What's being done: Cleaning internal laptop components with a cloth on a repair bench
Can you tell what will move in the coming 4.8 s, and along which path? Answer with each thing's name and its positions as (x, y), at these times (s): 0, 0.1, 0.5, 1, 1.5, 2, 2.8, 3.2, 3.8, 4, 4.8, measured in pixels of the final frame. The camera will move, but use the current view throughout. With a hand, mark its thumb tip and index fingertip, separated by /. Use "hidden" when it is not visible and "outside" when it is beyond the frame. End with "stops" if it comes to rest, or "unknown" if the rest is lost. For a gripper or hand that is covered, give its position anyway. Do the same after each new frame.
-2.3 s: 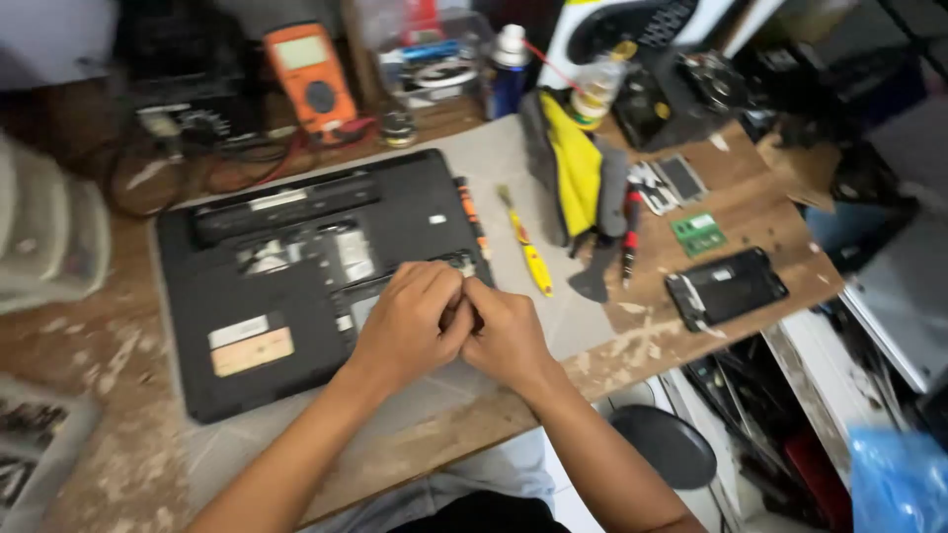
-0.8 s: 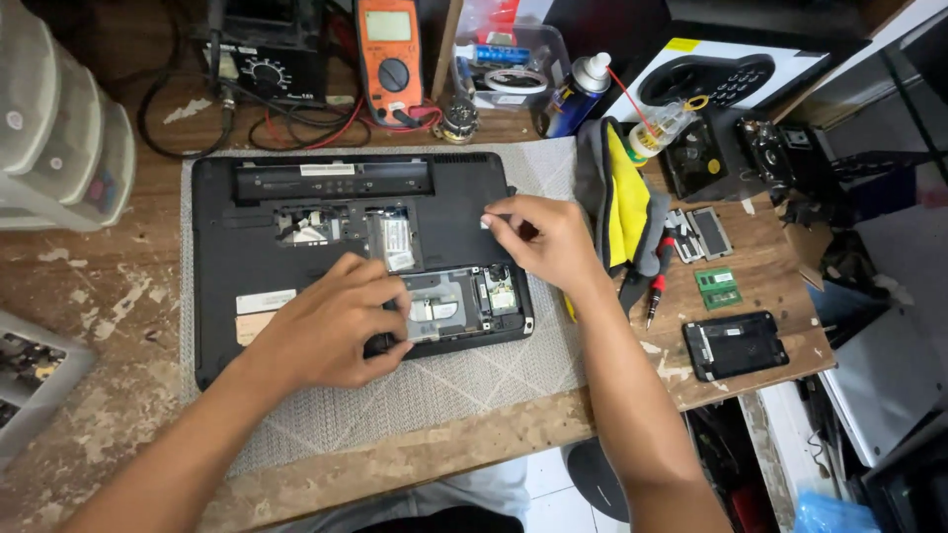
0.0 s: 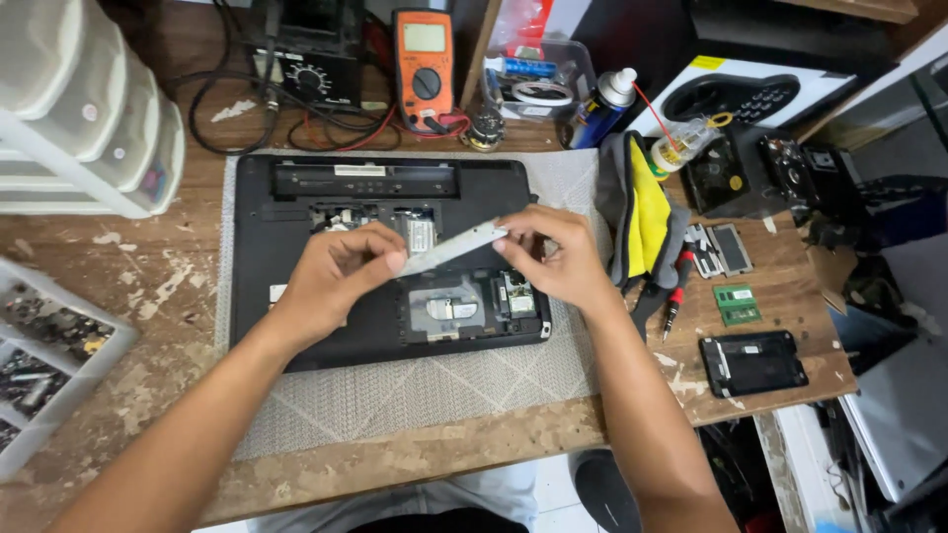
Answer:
silver metal hard drive bracket: (452, 249) (454, 245) (454, 238) (452, 270) (450, 261) (452, 260) (447, 256) (453, 260) (456, 263) (453, 262) (439, 248)
left hand: (404, 258)/(408, 272) (399, 251)/(402, 268) (392, 244)/(399, 260) (420, 278)/(421, 265) (416, 265)/(415, 254) (421, 261)/(418, 254) (409, 252)/(410, 249) (422, 260)/(420, 253) (457, 345)/(433, 211) (448, 324)/(425, 208) (442, 308)/(411, 203)
right hand: (495, 240)/(493, 230) (487, 252)/(484, 232) (489, 247)/(483, 238) (484, 269)/(484, 273) (479, 267)/(477, 248) (482, 259)/(484, 241) (483, 258)/(487, 237) (482, 260)/(485, 242) (456, 297)/(469, 280) (454, 297)/(466, 282) (469, 274)/(478, 267)

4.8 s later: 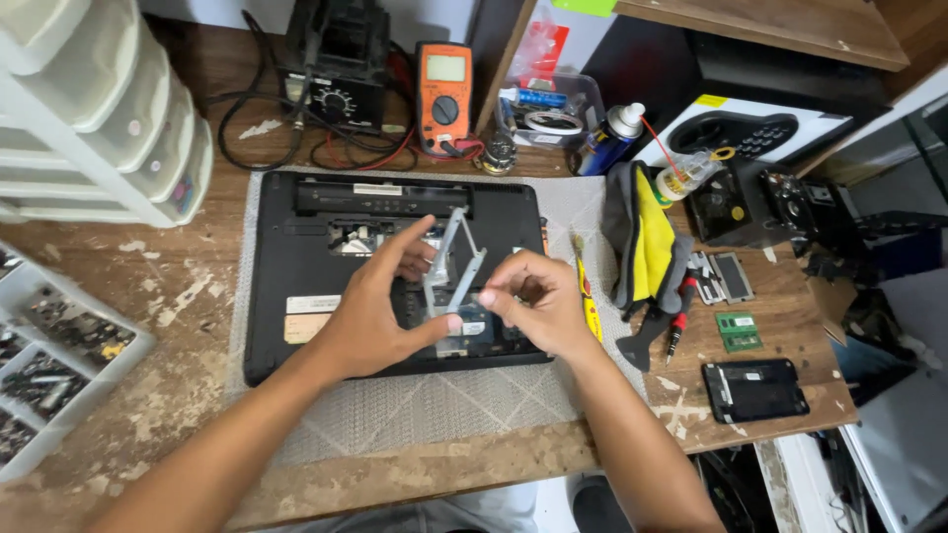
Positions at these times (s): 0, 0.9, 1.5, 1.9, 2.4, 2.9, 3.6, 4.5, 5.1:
silver metal hard drive bracket: (453, 266) (450, 260) (446, 258) (439, 280) (438, 279) (466, 261) (467, 259) stops
gray and yellow microfiber cloth: (646, 241) (646, 241) (646, 249) (641, 248) (631, 228) (587, 249) (577, 240) (570, 261) (580, 253)
left hand: (454, 325)/(428, 222) (453, 318)/(423, 225) (450, 318)/(423, 222) (441, 325)/(438, 229) (444, 322)/(447, 232) (472, 301)/(482, 222) (463, 289)/(482, 220) (461, 276)/(475, 226) (458, 286)/(482, 224)
right hand: (481, 292)/(490, 286) (588, 216)/(645, 186) (568, 212)/(591, 201) (558, 225)/(573, 200) (586, 194)/(602, 209) (522, 258)/(531, 276) (524, 265)/(537, 291) (518, 272)/(547, 297) (526, 258)/(554, 292)

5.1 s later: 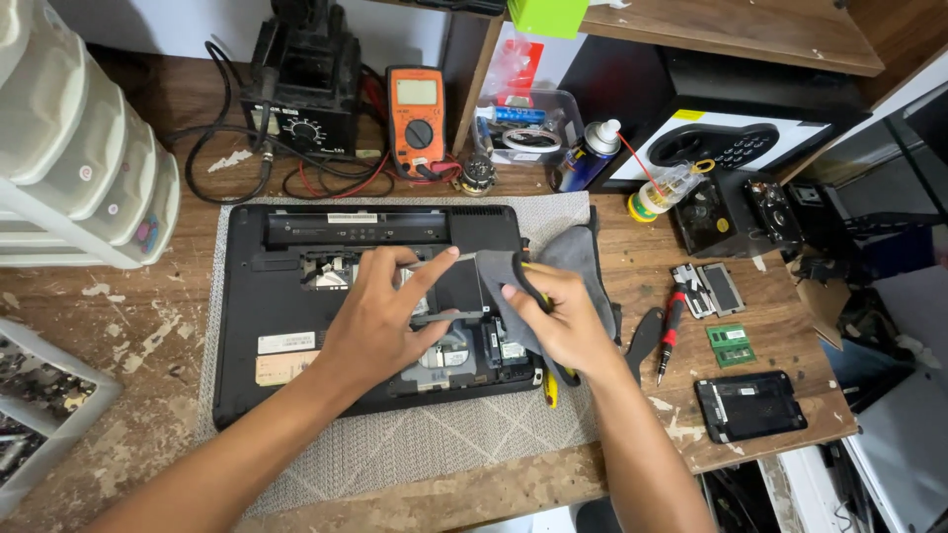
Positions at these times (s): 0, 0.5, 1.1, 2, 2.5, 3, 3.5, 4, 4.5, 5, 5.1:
silver metal hard drive bracket: (449, 289) (446, 288) (446, 289) (445, 287) (441, 281) (434, 279) (424, 266) (422, 263) (427, 273) stops
left hand: (436, 316)/(455, 255) (435, 318)/(454, 255) (438, 315)/(449, 256) (441, 319)/(450, 253) (437, 315)/(444, 247) (436, 313)/(438, 243) (432, 300)/(416, 227) (432, 293)/(413, 224) (440, 301)/(422, 235) (436, 303)/(434, 247) (435, 302)/(432, 247)
right hand: (503, 287)/(532, 321) (496, 282)/(523, 318) (497, 287)/(520, 317) (512, 292)/(510, 309) (526, 285)/(525, 306) (500, 303)/(516, 326) (507, 303)/(529, 322) (496, 301)/(504, 314) (513, 284)/(500, 286) (503, 291)/(494, 301) (502, 292)/(489, 299)

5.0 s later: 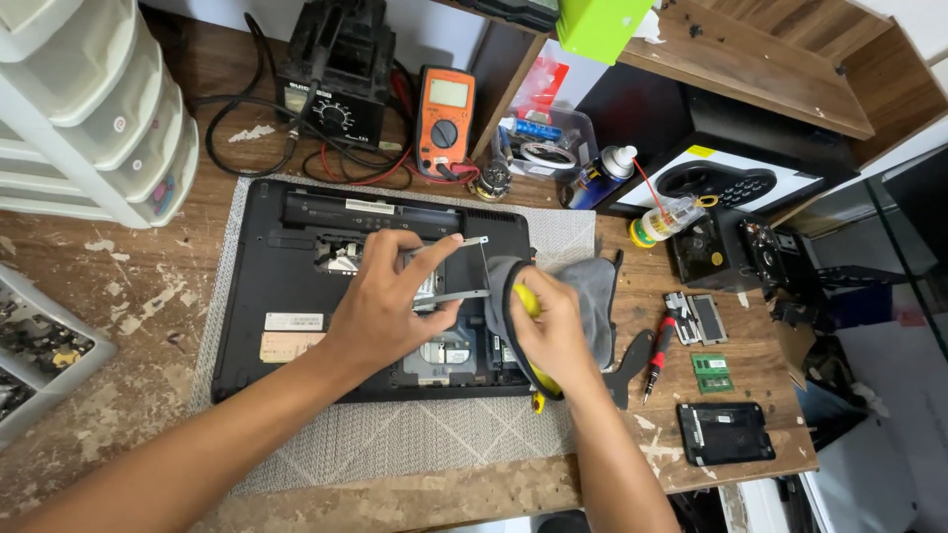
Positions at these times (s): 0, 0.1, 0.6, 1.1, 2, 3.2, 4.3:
silver metal hard drive bracket: (449, 272) (450, 273) (450, 266) (466, 302) (467, 303) (469, 289) (471, 291)
left hand: (451, 299)/(462, 243) (451, 297)/(460, 243) (447, 295)/(449, 233) (455, 324)/(492, 278) (466, 343)/(487, 263) (468, 333)/(474, 248) (472, 331)/(472, 253)
right hand: (516, 295)/(507, 303) (513, 296)/(501, 301) (535, 277)/(526, 272) (523, 283)/(515, 297) (521, 289)/(507, 301) (530, 288)/(539, 290) (488, 310)/(500, 328)

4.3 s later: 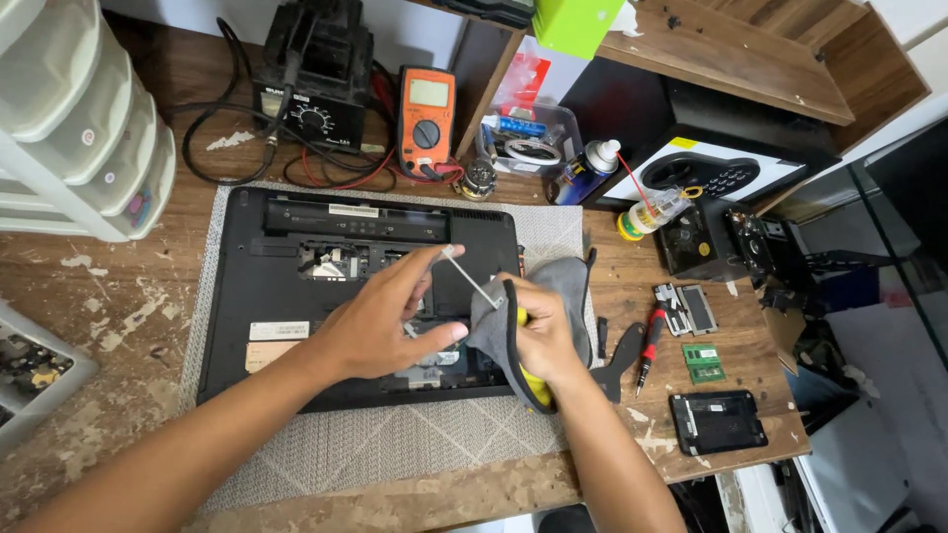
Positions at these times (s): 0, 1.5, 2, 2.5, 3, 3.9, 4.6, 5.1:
silver metal hard drive bracket: (456, 293) (460, 310) (449, 316) (440, 308) (441, 309) (434, 286) (440, 310) (446, 313)
left hand: (458, 333)/(456, 254) (471, 393)/(482, 251) (461, 407)/(480, 262) (466, 392)/(467, 248) (459, 392)/(461, 255) (459, 359)/(449, 223) (456, 381)/(463, 249) (461, 388)/(464, 248)
right hand: (473, 311)/(487, 329) (471, 317)/(475, 331) (509, 291)/(509, 309) (491, 315)/(480, 339) (537, 291)/(510, 302) (476, 336)/(479, 354) (497, 291)/(490, 303) (512, 283)/(502, 288)

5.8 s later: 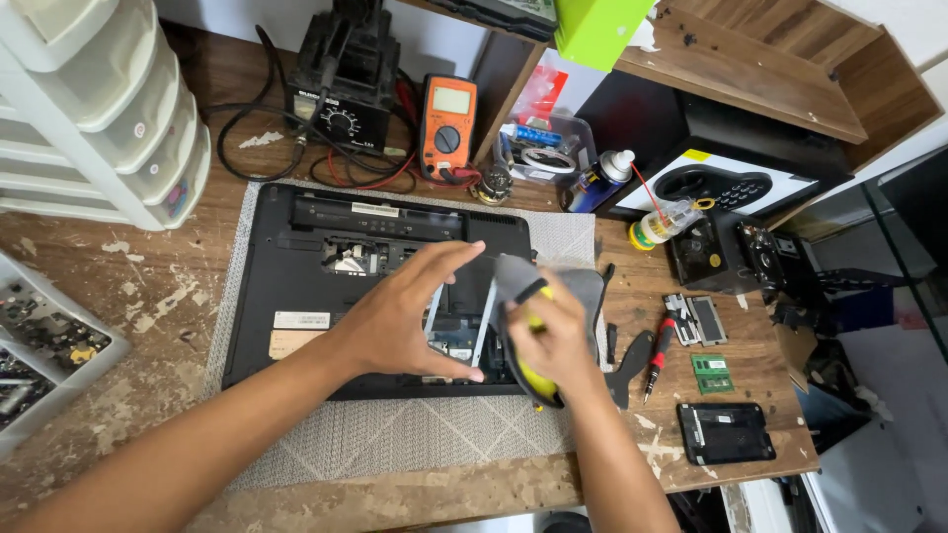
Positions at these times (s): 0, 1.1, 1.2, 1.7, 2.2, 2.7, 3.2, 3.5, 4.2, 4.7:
silver metal hard drive bracket: (459, 314) (455, 271) (453, 271) (453, 272) (460, 277) (486, 280) (472, 324) (466, 315) (464, 327) (467, 326)
gray and yellow microfiber cloth: (544, 318) (543, 327) (542, 327) (538, 328) (540, 346) (547, 347) (551, 345) (545, 342) (543, 349) (553, 350)
left hand: (480, 378)/(485, 248) (475, 339)/(438, 204) (472, 338)/(435, 205) (474, 336)/(448, 212) (479, 352)/(470, 234) (486, 369)/(501, 248) (483, 368)/(494, 280) (482, 369)/(483, 271) (473, 372)/(484, 281) (474, 373)/(486, 284)
right hand: (515, 306)/(504, 314) (498, 339)/(503, 354) (498, 337)/(512, 357) (483, 319)/(491, 310) (489, 316)/(500, 336) (523, 291)/(522, 311) (510, 297)/(499, 309) (519, 311)/(508, 307) (524, 332)/(506, 321) (562, 309)/(540, 310)

